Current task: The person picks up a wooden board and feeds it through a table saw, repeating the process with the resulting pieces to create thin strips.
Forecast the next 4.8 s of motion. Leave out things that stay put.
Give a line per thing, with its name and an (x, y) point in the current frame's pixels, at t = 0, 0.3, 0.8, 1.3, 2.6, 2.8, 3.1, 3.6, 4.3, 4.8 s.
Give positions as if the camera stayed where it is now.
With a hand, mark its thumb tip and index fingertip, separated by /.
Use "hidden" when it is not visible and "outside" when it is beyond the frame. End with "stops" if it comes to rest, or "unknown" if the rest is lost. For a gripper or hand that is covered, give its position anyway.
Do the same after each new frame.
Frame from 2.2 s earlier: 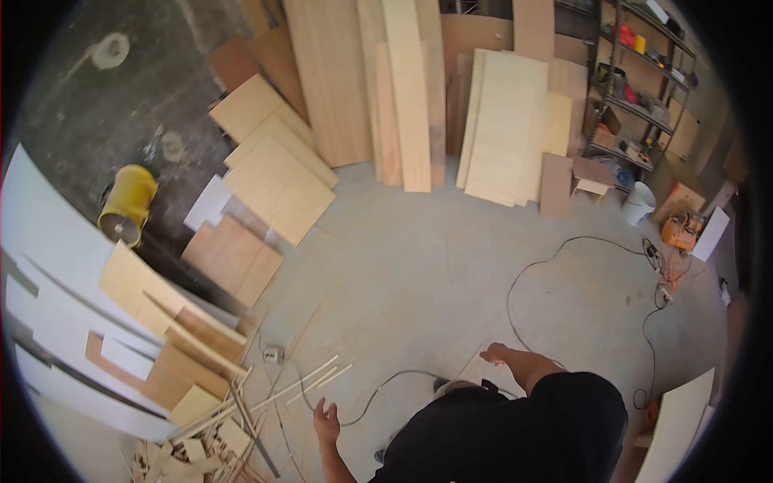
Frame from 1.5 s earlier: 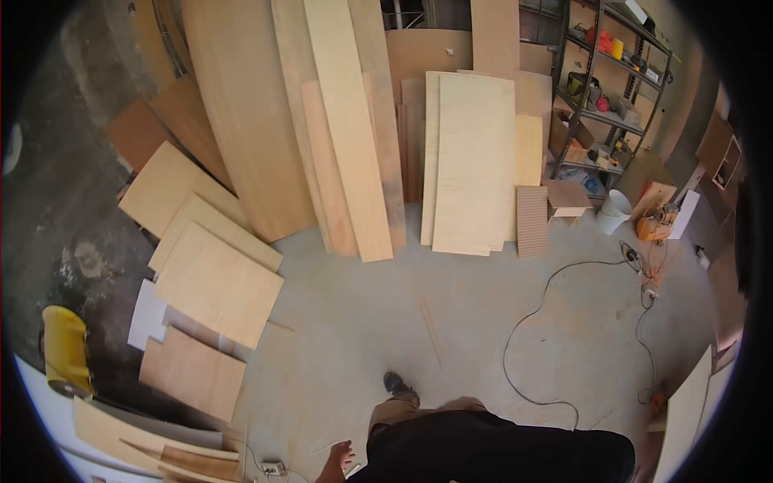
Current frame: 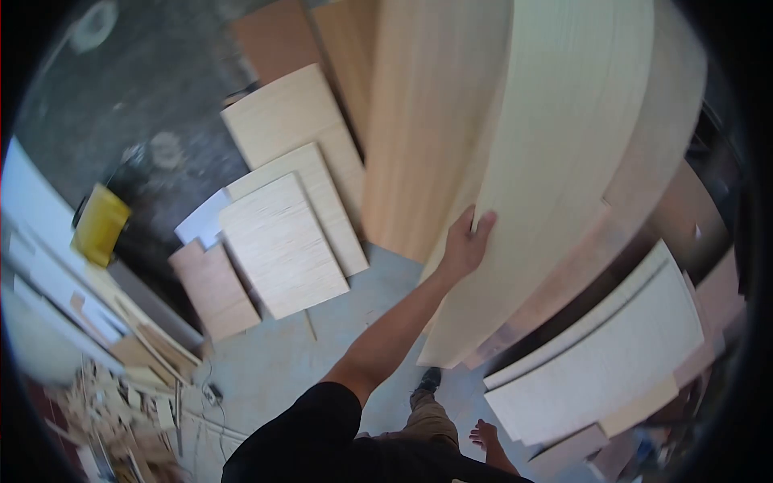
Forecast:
long pale wooden board: (556, 145) (187, 255) (165, 479) outside outside outside outside outside (181, 480) outside
left hand: (488, 213)/(481, 208) (177, 376)/(198, 390) outside outside outside outside stops
right hand: (478, 422)/(474, 427) (424, 390)/(442, 374) (200, 458)/(207, 450) (168, 452)/(176, 446) outside outside outside outside outside outside

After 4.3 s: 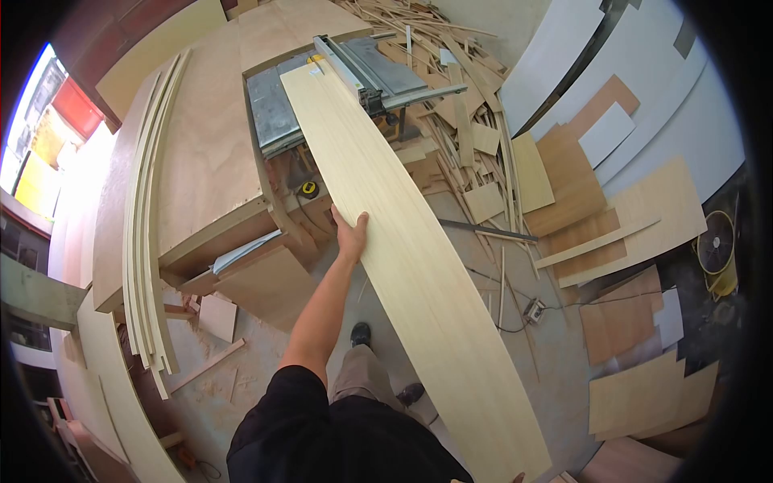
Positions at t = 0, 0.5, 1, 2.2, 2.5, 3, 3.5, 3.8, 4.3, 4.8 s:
long pale wooden board: (399, 242) (375, 199) (360, 175) (355, 157) (349, 144) (331, 117) (315, 93) (313, 84) (309, 80) (306, 68)
right hand: (520, 474)/outside (515, 453)/(499, 464) (503, 432)/(487, 435) (480, 394)/(464, 411) (470, 380)/(455, 401) (438, 320)/(444, 324) (406, 259)/(413, 266) (411, 241)/(400, 240) (417, 211)/(396, 197) (383, 160)/(369, 151)

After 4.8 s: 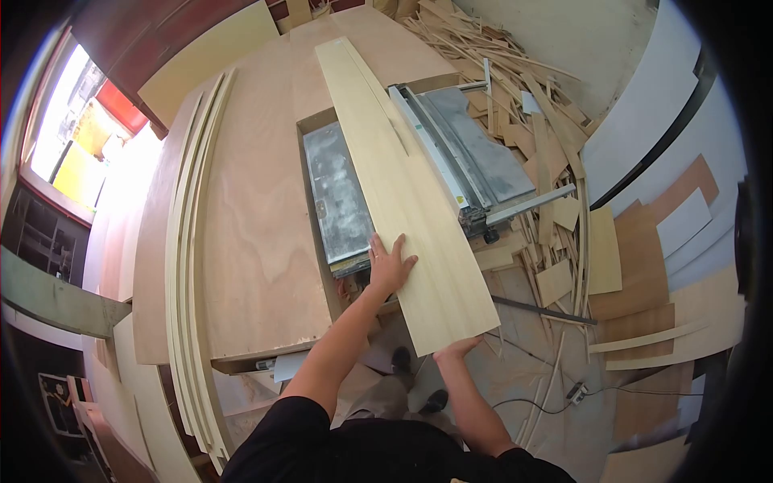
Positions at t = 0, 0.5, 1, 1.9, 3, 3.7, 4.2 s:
long pale wooden board: (393, 173) (381, 150) (375, 140) (360, 111) (345, 84) (343, 79) (343, 75)
left hand: (414, 257)/(400, 235) (410, 296)/(408, 272) (426, 281)/(417, 261) (398, 206)/(389, 191) (378, 156)/(370, 145) (388, 93)/(379, 90) (378, 94)/(372, 98)
right hand: (484, 324)/(467, 301) (459, 271)/(443, 252) (441, 279)/(445, 260) (434, 186)/(438, 186) (433, 191)/(441, 160) (422, 189)/(436, 159) (421, 191)/(435, 155)

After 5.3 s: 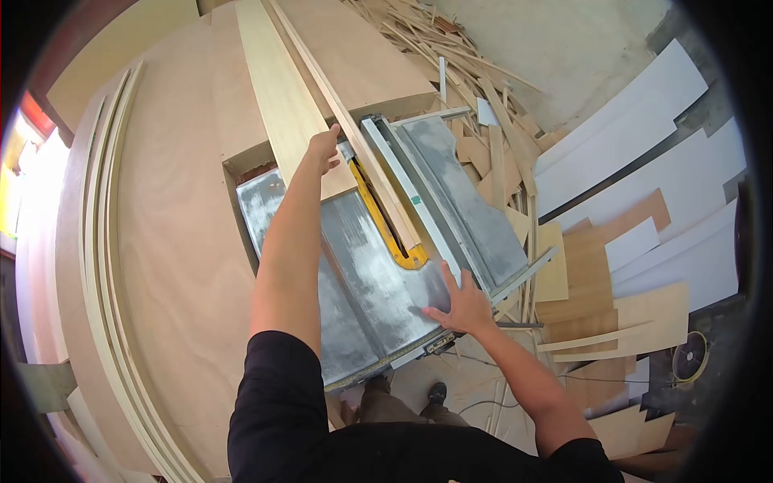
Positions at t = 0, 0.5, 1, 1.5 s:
thin pale wooden strip: (341, 117) (347, 105) (196, 185) (138, 201)
left hand: (335, 124)/(335, 136) (352, 108)/(355, 119) (216, 221)/(210, 226) (211, 216)/(191, 201)

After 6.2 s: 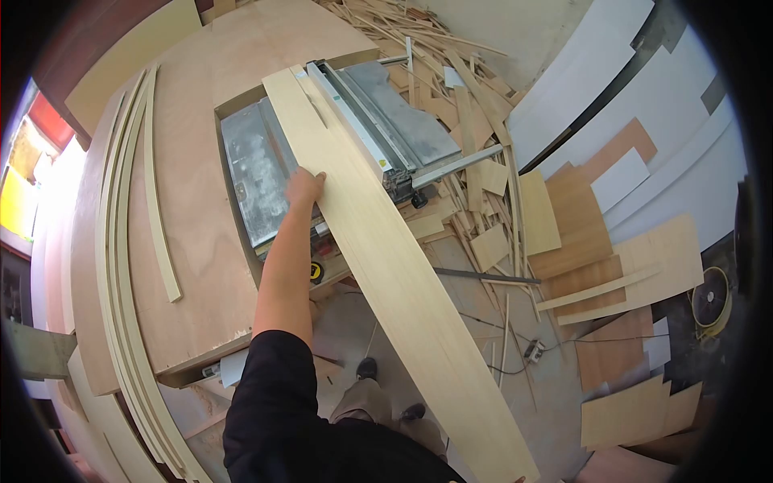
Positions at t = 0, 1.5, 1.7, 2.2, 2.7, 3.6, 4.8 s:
long pale wooden board: (377, 248) (337, 170) (339, 168) (327, 152) (295, 113) (310, 84) (272, 52)
left hand: (324, 173)/(301, 173) (321, 179)/(302, 175) (323, 185)/(304, 182) (340, 225)/(320, 212) (305, 159)/(289, 149) (361, 234)/(345, 214) (306, 132)/(295, 123)
right hand: (515, 481)/outside (450, 389)/(451, 385) (465, 384)/(452, 383) (486, 354)/(456, 335) (440, 273)/(413, 255) (378, 222)/(382, 212) (352, 167)/(361, 132)

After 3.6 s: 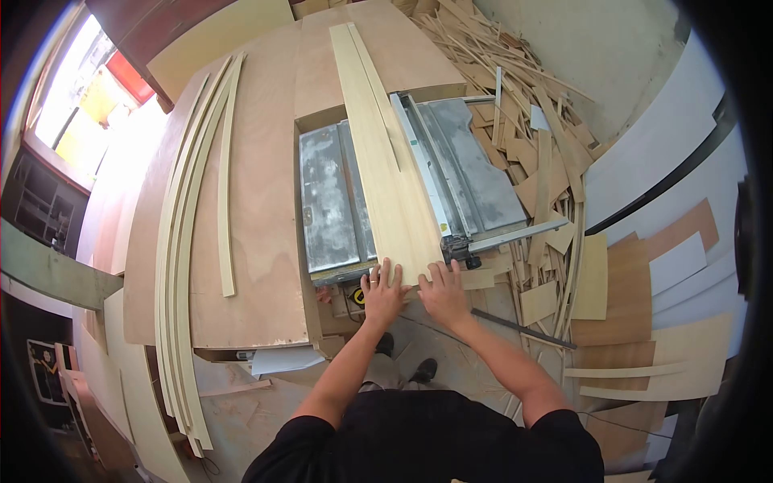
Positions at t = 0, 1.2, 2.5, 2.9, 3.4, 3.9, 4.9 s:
long pale wooden board: (379, 151) (351, 88) (329, 66) (329, 66) (313, 77) (295, 119) (381, 380)
thin pale wooden strip: hidden (377, 92) (363, 99) (257, 158) (239, 195) (214, 190) (214, 190)
left hand: (408, 288)/(398, 268) (379, 172)/(370, 159) (351, 85)/(357, 97) (248, 190)/(234, 186) (222, 241)/(209, 232) (289, 232)/(278, 218) (413, 449)/(417, 449)
right hand: (423, 287)/(430, 279) (414, 225)/(429, 189) (419, 217)/(438, 189) (334, 146)/(346, 136) (331, 124)/(350, 108) (315, 235)/(340, 208) outside/(474, 480)

